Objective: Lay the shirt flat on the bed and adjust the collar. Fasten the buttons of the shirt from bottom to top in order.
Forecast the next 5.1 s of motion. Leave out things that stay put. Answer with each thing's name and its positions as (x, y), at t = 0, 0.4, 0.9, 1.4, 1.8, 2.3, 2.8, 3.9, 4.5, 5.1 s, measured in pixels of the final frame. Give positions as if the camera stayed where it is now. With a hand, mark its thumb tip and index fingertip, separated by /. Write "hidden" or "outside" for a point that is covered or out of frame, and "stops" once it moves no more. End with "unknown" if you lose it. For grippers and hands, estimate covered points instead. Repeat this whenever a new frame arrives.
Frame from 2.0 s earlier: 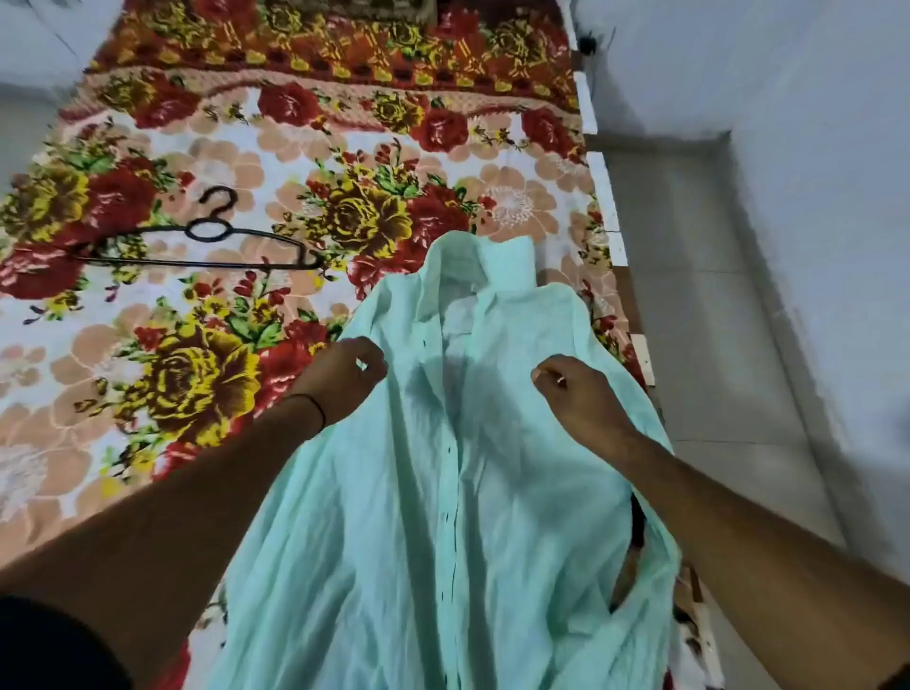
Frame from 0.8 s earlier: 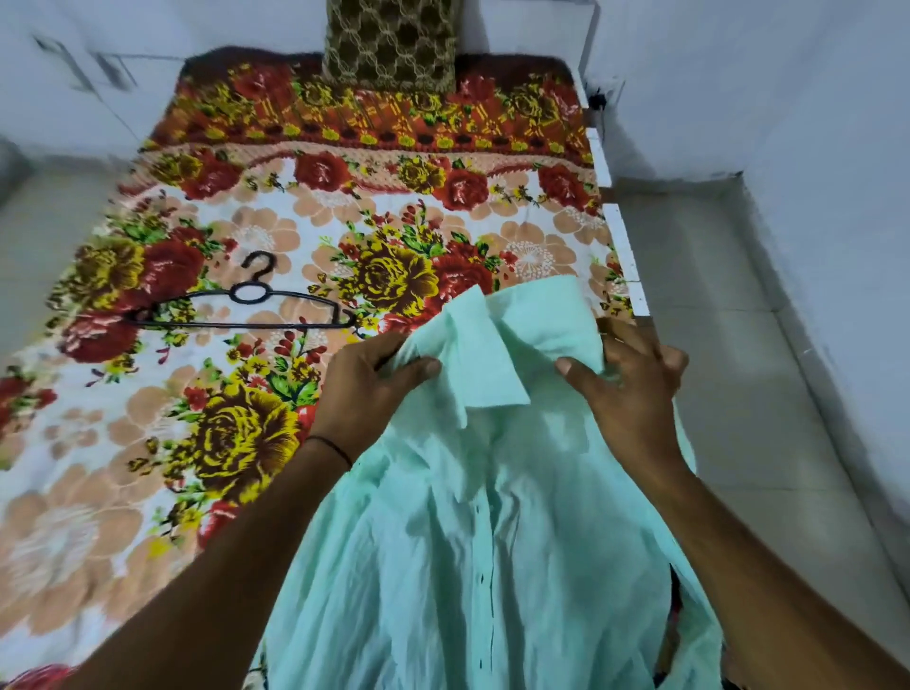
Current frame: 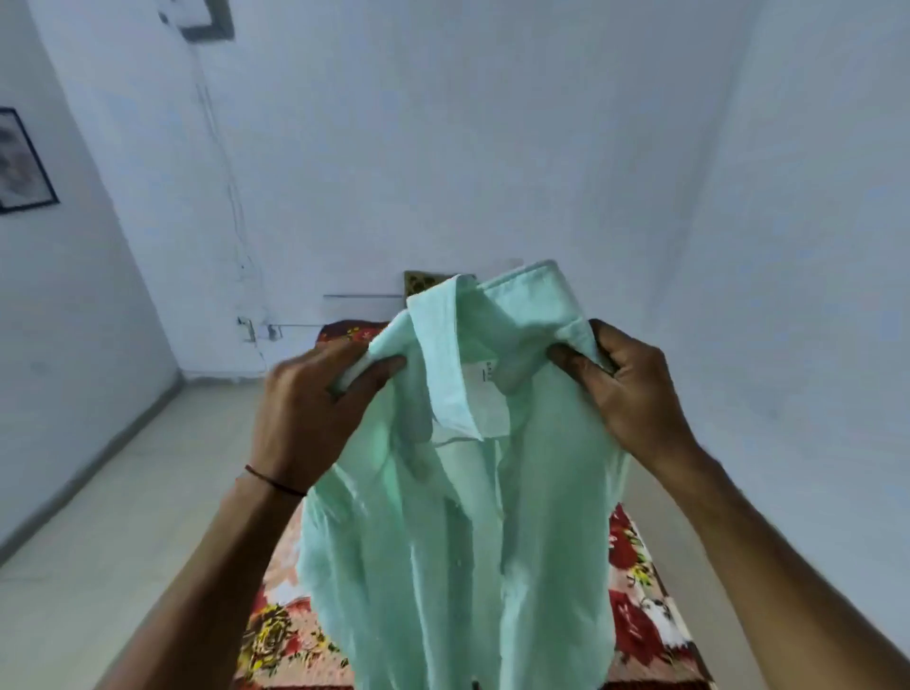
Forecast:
mint green button-up shirt: (476, 526) outside hidden outside (317, 597) (386, 505) (398, 547) (392, 606) (392, 602) (385, 600)
left hand: (394, 358)/(377, 367) (295, 371)/(211, 439) (132, 534)/(68, 590) (140, 643)/(150, 627) (291, 482)/(285, 487) (365, 439)/(349, 446) (375, 478)/(364, 477) (332, 688)/(323, 688) outside outside
right hand: (556, 352)/(556, 350) (594, 353)/(587, 348) (560, 499)/(547, 469) (393, 603)/(383, 573) (401, 462)/(399, 460) (419, 429)/(416, 429) (425, 470)/(431, 474) (384, 684)/(386, 687) outside/(404, 686) (390, 680)/(395, 677)

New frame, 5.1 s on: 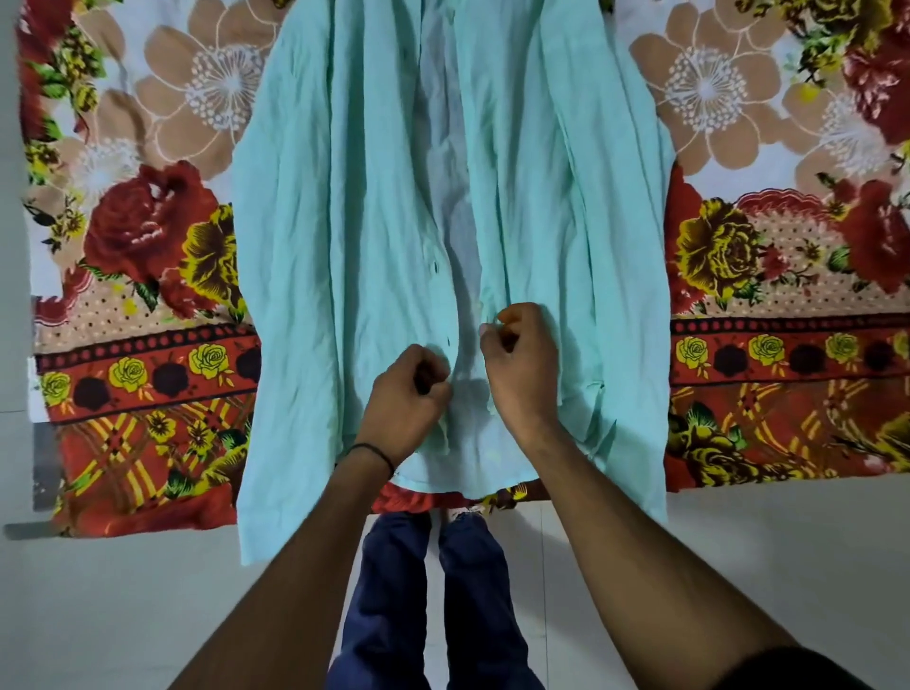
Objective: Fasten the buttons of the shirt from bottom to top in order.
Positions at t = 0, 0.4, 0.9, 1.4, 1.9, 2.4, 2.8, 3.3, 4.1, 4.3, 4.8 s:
left hand: (441, 389)/(441, 379) (466, 321)/(450, 313) (442, 339)/(442, 340) (434, 316)/(444, 326) (441, 324)/(444, 321) (450, 325)/(440, 324) (454, 326)/(444, 325) (447, 325)/(447, 332) (446, 236)/(427, 249) (421, 234)/(427, 248) (430, 251)/(427, 259)
right hand: (491, 326)/(499, 323) (476, 311)/(482, 307) (482, 318)/(476, 321) (484, 318)/(478, 318) (461, 313)/(456, 318) (461, 312)/(453, 318) (454, 312)/(449, 318) (461, 315)/(454, 323) (474, 236)/(477, 244) (486, 246)/(477, 251) (447, 255)/(453, 259)

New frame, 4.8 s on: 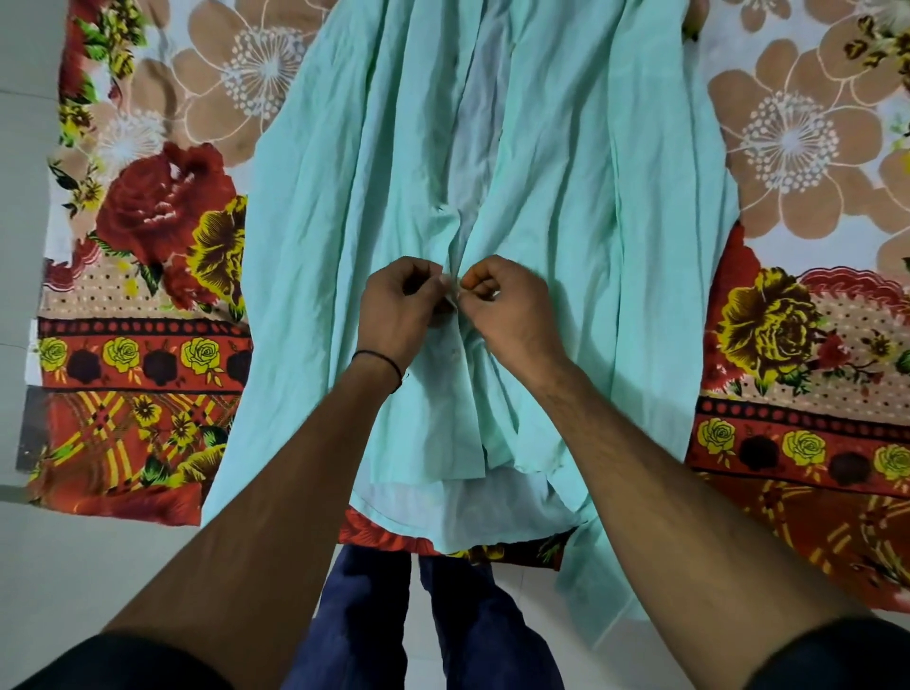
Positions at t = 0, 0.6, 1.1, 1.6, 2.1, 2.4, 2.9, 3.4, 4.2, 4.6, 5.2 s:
mint green button-up shirt: (476, 228) (476, 221) (472, 225) (474, 225) (475, 222) (473, 227) (468, 235) (468, 230) (476, 185) stops
left hand: (444, 280)/(441, 286) (434, 297)/(436, 303) (433, 295)/(433, 297) (432, 297)/(439, 295) (451, 294)/(444, 298) (439, 280)/(442, 295) (466, 198)/(447, 197) (422, 215)/(426, 214) (461, 212)/(466, 209) (455, 210)/(463, 210) (468, 214)/(463, 219)
right hand: (462, 287)/(468, 292) (471, 283)/(466, 292) (464, 283)/(459, 288) (462, 287)/(454, 291) (462, 281)/(456, 296) (466, 281)/(461, 294) (490, 206)/(478, 206) (482, 209)/(487, 222) (482, 203)/(476, 212) (482, 204)/(475, 213) (486, 204)/(478, 226)

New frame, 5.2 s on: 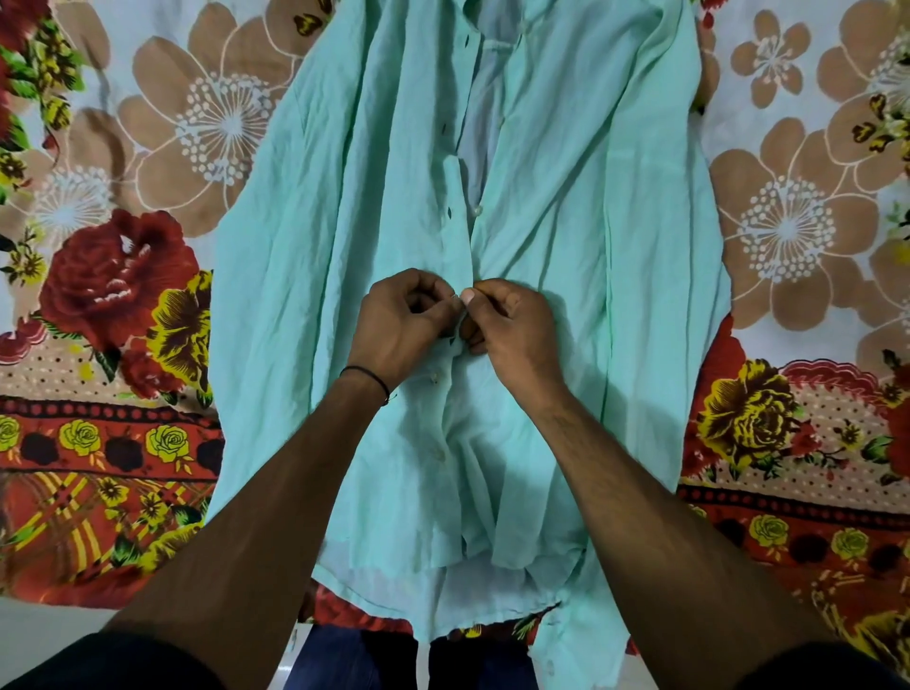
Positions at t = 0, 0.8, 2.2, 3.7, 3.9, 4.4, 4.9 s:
mint green button-up shirt: (466, 277) (469, 281) (468, 282) (467, 259) stops
left hand: (453, 302)/(448, 305) (458, 212)/(442, 212) (460, 220)/(459, 220) (453, 116)/(451, 121) (444, 118)/(447, 130) (462, 115)/(465, 122) (463, 121)/(468, 120)
right hand: (472, 292)/(463, 315) (486, 210)/(480, 215) (484, 216)/(474, 226) (500, 132)/(501, 130) (507, 138)/(503, 140) (494, 116)/(488, 119) (494, 124)/(485, 128)

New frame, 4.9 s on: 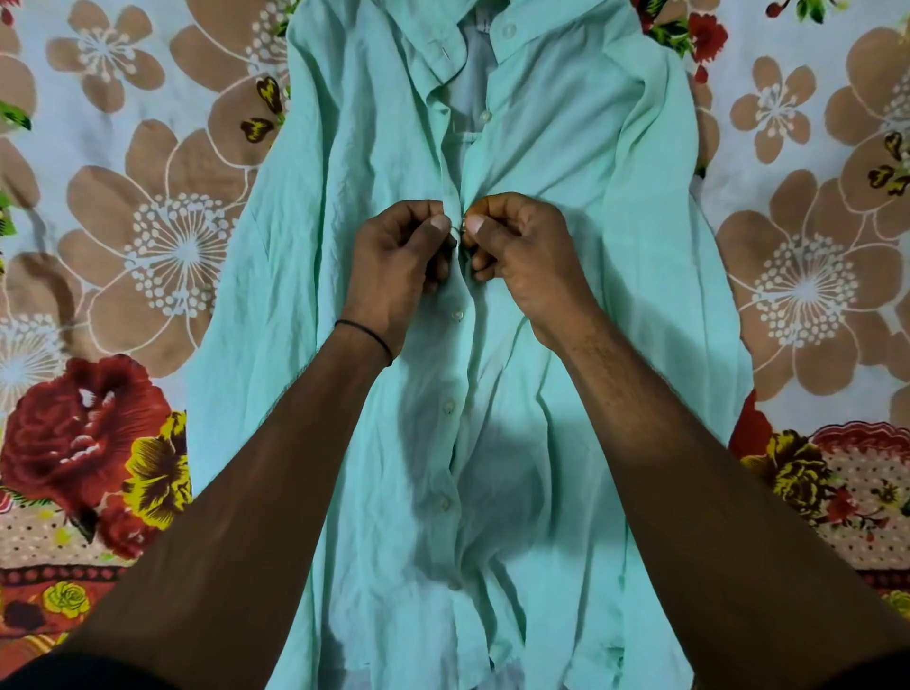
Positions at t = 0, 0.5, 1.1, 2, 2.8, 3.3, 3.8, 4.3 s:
left hand: (442, 223)/(448, 225) (453, 234)/(454, 232) (453, 224)/(453, 234) (470, 103)/(449, 149) (441, 125)/(432, 147) (446, 132)/(435, 161) (453, 140)/(456, 142) (474, 141)/(458, 143)
right hand: (477, 221)/(467, 225) (476, 228)/(468, 227) (480, 214)/(483, 222) (483, 114)/(488, 137) (487, 120)/(483, 134) (483, 126)/(478, 130) (484, 128)/(477, 133) (479, 121)/(476, 144)

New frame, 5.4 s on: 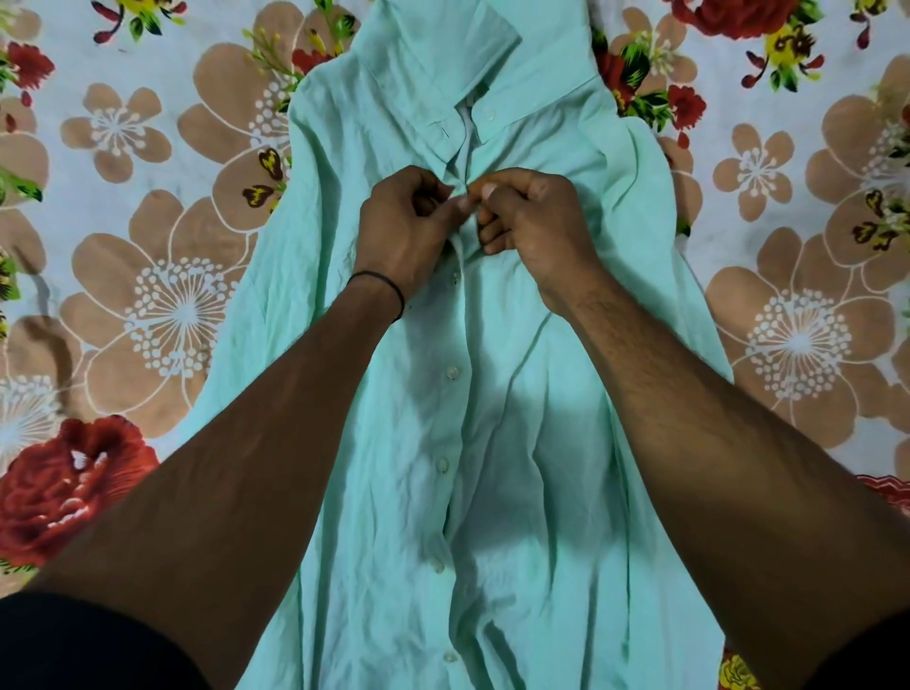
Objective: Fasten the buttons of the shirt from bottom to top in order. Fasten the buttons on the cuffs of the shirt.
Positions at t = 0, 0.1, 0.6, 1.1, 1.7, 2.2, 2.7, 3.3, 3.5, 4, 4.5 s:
mint green button-up shirt: (462, 413) (463, 412) (461, 413) (462, 412) (461, 410) (462, 404) (465, 345) (472, 305) (470, 312) (458, 353) (489, 425)
left hand: (476, 192)/(450, 207) (446, 195)/(441, 212) (428, 186)/(436, 214) (462, 209)/(449, 216) (451, 195)/(451, 204) (451, 199)/(453, 210) (405, 82)/(359, 65) (382, 83)/(322, 104) (323, 191)/(297, 208) (215, 60)/(188, 62) (259, 400)/(243, 344)
right hand: (489, 194)/(468, 197) (484, 190)/(467, 198) (473, 190)/(470, 209) (471, 187)/(468, 212) (476, 179)/(470, 201) (476, 184)/(482, 201) (535, 73)/(583, 63) outside/(667, 57) (617, 180)/(635, 181) (788, 93)/(793, 144) (808, 380)/(819, 364)

